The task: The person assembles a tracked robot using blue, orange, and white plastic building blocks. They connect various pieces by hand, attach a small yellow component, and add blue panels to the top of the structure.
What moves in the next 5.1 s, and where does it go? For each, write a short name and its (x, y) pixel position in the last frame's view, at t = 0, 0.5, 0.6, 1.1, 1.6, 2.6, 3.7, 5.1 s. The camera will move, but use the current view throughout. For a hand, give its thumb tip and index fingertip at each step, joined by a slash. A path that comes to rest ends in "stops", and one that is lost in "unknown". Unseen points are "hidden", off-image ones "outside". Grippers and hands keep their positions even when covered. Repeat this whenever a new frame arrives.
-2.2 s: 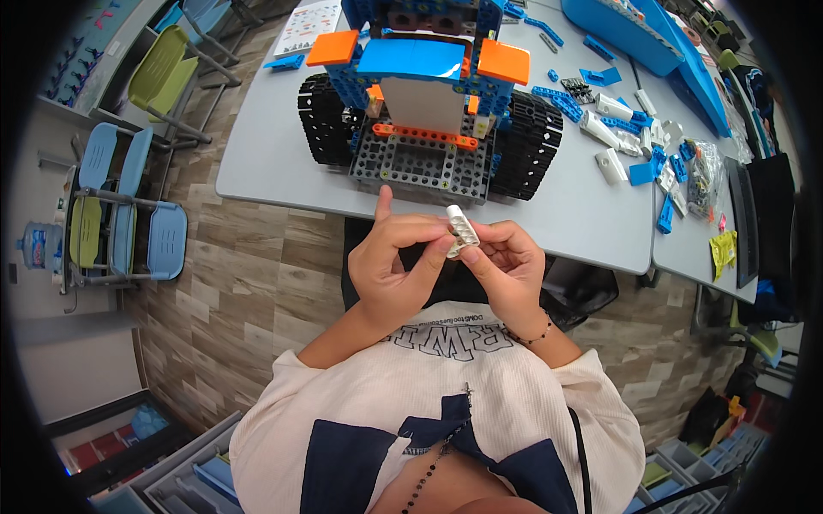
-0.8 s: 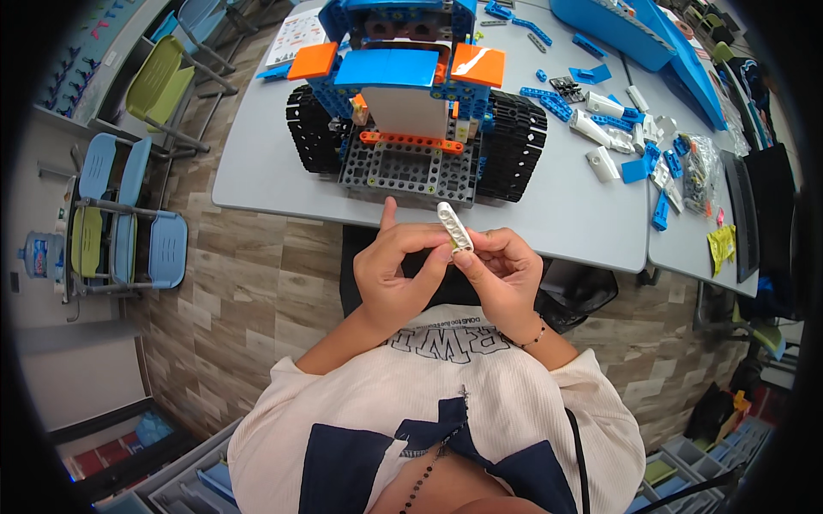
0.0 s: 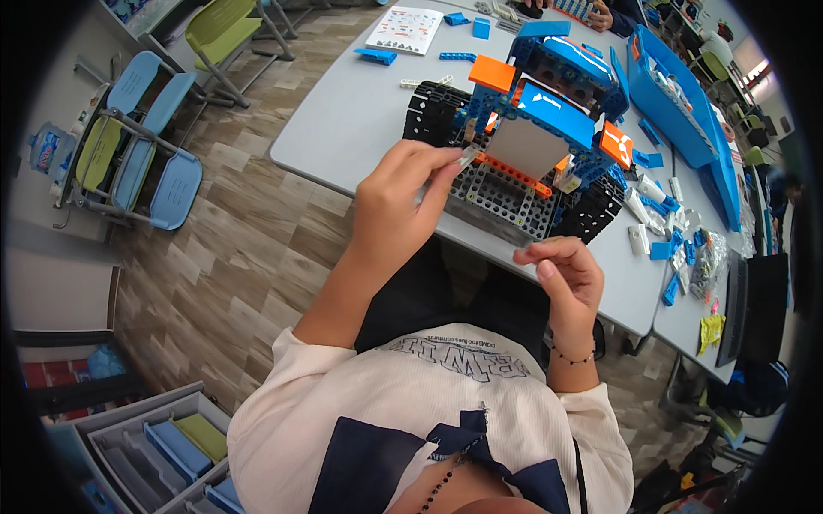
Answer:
small white beam piece: (464, 158) (461, 142) (469, 139) (473, 133) (470, 128) (462, 117) stops
left hand: (450, 170)/(452, 153) (473, 153)/(455, 132) (478, 152)/(462, 134) (480, 144)/(468, 136) (468, 140)/(448, 96) (464, 124)/(468, 88) (452, 128)/(448, 82) (453, 128)/(455, 83)
right hand: (538, 265)/(533, 250) (565, 259)/(559, 246) (566, 259)/(561, 246) (561, 264)/(557, 254) (545, 266)/(539, 259) (521, 274)/(513, 268) (453, 174)/(490, 110) (444, 171)/(490, 108)

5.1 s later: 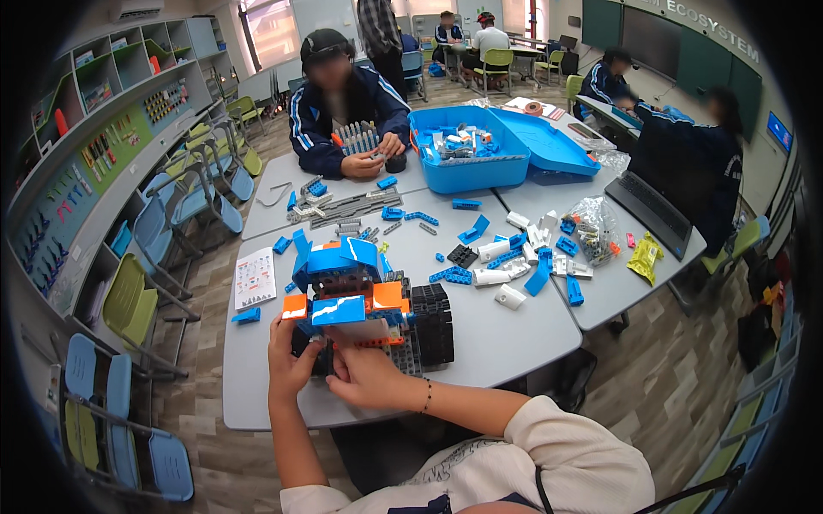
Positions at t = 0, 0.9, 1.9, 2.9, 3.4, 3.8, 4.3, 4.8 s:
tracked toy robot: (358, 312) (358, 312) (322, 359) (295, 356) (275, 315) (273, 317) (261, 323) (268, 328)
narrow blue curved panel: hidden hidden (360, 305) (360, 305) (360, 305) (357, 296) (371, 278) (366, 268)
left hand: (320, 345)/(300, 314) (313, 370)/(286, 349) (332, 401)/(291, 381) (277, 401)/(275, 391) (233, 333)/(236, 329) (218, 374)/(220, 361) (209, 380)/(214, 368) (222, 380)/(227, 376)
right hand: (333, 381)/(330, 319) (443, 404)/(427, 385) (402, 470)/(368, 428) (439, 420)/(415, 407) (384, 334)/(367, 320) (368, 317)/(357, 305) (373, 285)/(365, 270) (369, 268)/(364, 258)

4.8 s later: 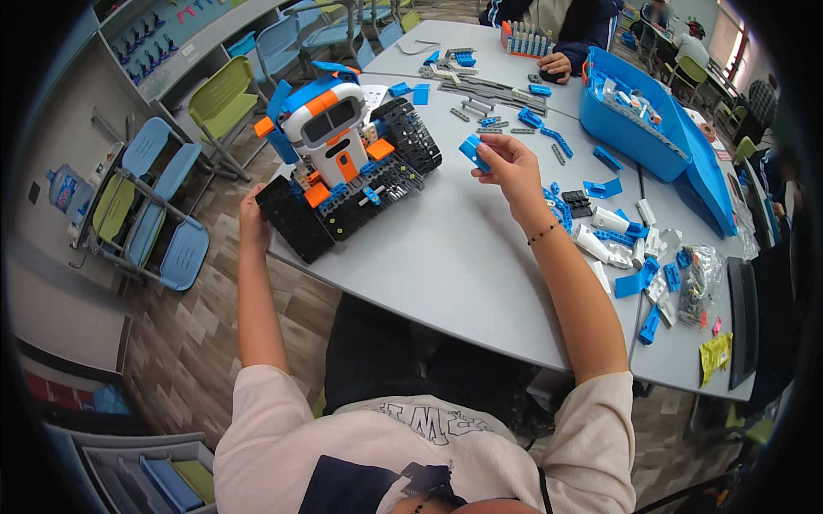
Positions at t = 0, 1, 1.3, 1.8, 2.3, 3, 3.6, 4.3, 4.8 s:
tracked toy robot: (341, 161) (346, 169) (340, 170) (325, 172) (320, 169) (332, 169) stops
narrow blue curved panel: (475, 152) (384, 126) (374, 132) (367, 132) (380, 125) (448, 143) stops
wide blue curved panel: (494, 157) (494, 157) (494, 157) (494, 157) (494, 157) (490, 150) (486, 144) (388, 130) (391, 124)
right hand: (478, 152)/(479, 141) (375, 144)/(382, 113) (369, 145)/(375, 120) (361, 147)/(371, 131) (379, 131)/(387, 120) (471, 135)/(479, 128) (484, 137)/(493, 136) (392, 132)/(392, 116) (398, 129)/(398, 108)

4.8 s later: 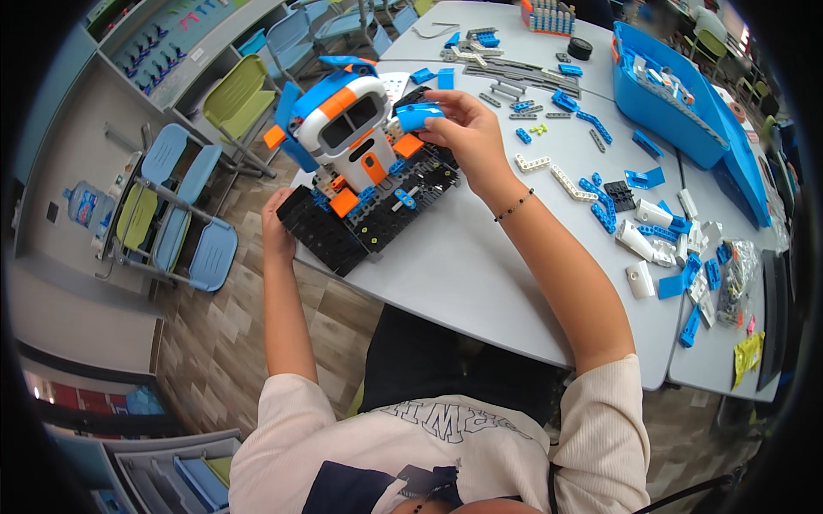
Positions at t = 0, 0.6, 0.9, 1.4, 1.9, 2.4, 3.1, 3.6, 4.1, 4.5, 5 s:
tracked toy robot: (363, 163) (365, 162) (365, 162) (365, 162) (365, 162) (361, 163) (361, 165) (345, 176) (331, 179) stops
wide blue curved panel: (418, 117) (328, 216) (314, 210) (321, 194) (413, 134) (402, 116) (408, 112) (403, 108) (329, 165) (276, 207) (296, 235)
left hand: (286, 192)/(297, 192) (337, 229)/(319, 199) (305, 197)/(321, 174) (314, 179)/(317, 173) (328, 189)/(302, 166) (331, 188)/(306, 165) (328, 183)/(308, 169) (305, 186)/(291, 157) (362, 226)/(293, 163) (294, 231)/(323, 164) (366, 254)/(307, 181)
right hand: (425, 121)/(424, 97) (349, 225)/(366, 183) (367, 209)/(367, 188) (374, 201)/(366, 194) (434, 133)/(424, 128) (418, 113)/(406, 105) (422, 111)/(418, 95) (436, 94)/(425, 89) (403, 105)/(379, 130) (368, 159)/(355, 165) (339, 198)/(338, 166)

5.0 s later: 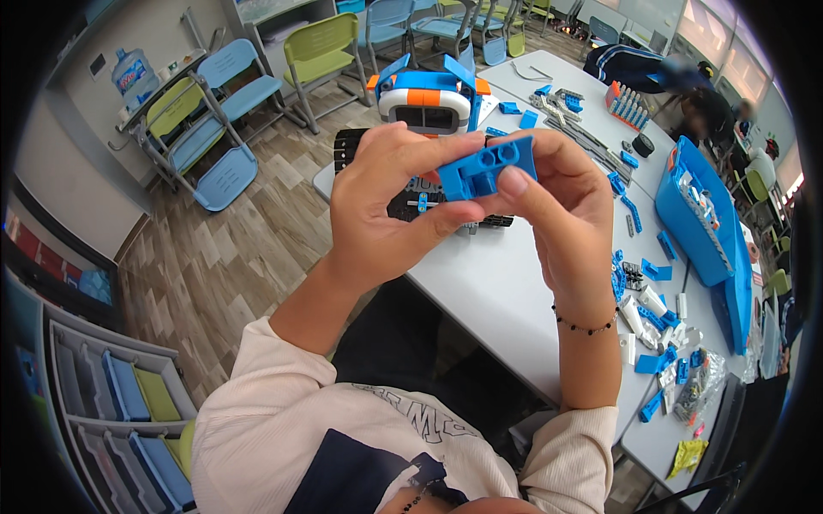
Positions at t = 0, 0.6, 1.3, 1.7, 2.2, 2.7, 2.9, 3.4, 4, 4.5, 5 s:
wide blue curved panel: (487, 168) (491, 177) (466, 166) (470, 166) (466, 183) (494, 150) (475, 145) (471, 147) (472, 147) (474, 148) (575, 164)
left hand: (485, 218)/(469, 138) (473, 191)/(471, 145) (449, 177)/(437, 141) (456, 169)/(457, 141) (459, 181)/(452, 154) (434, 226)/(435, 207) (429, 236)/(431, 218) stops
right hand: (506, 163)/(497, 142) (509, 151)/(487, 163) (505, 151)/(485, 151) (480, 173)/(475, 153) (460, 217)/(476, 172) (485, 178)/(511, 145) (470, 171)/(493, 141) (465, 172)/(484, 143) (467, 169)/(482, 136) (472, 167)/(483, 133) (567, 180)/(581, 160)

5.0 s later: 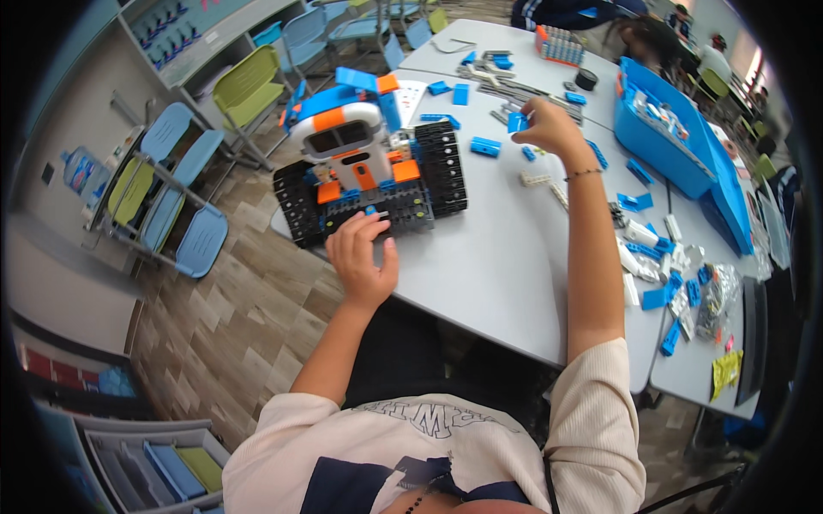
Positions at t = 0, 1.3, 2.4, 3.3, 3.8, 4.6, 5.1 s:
tracked toy robot: (361, 170) (361, 170) (361, 170) (408, 174) (430, 187) (451, 190) (503, 216)
wide blue curved panel: (517, 123) (511, 153) (511, 153) (511, 153) (511, 153) hidden hidden
left hand: (388, 241)/(386, 225) (381, 242)/(377, 223) (355, 258)/(335, 224) (459, 310)/(448, 265) (459, 342)/(476, 329) (476, 287)/(450, 243) (537, 332)/(548, 302)
right hand: (516, 140)/(524, 116) (543, 145)/(538, 138) (542, 135)/(548, 138) (442, 496)/(415, 477) (529, 496)/(522, 483) (491, 477)/(453, 460) (548, 469)/(513, 449)

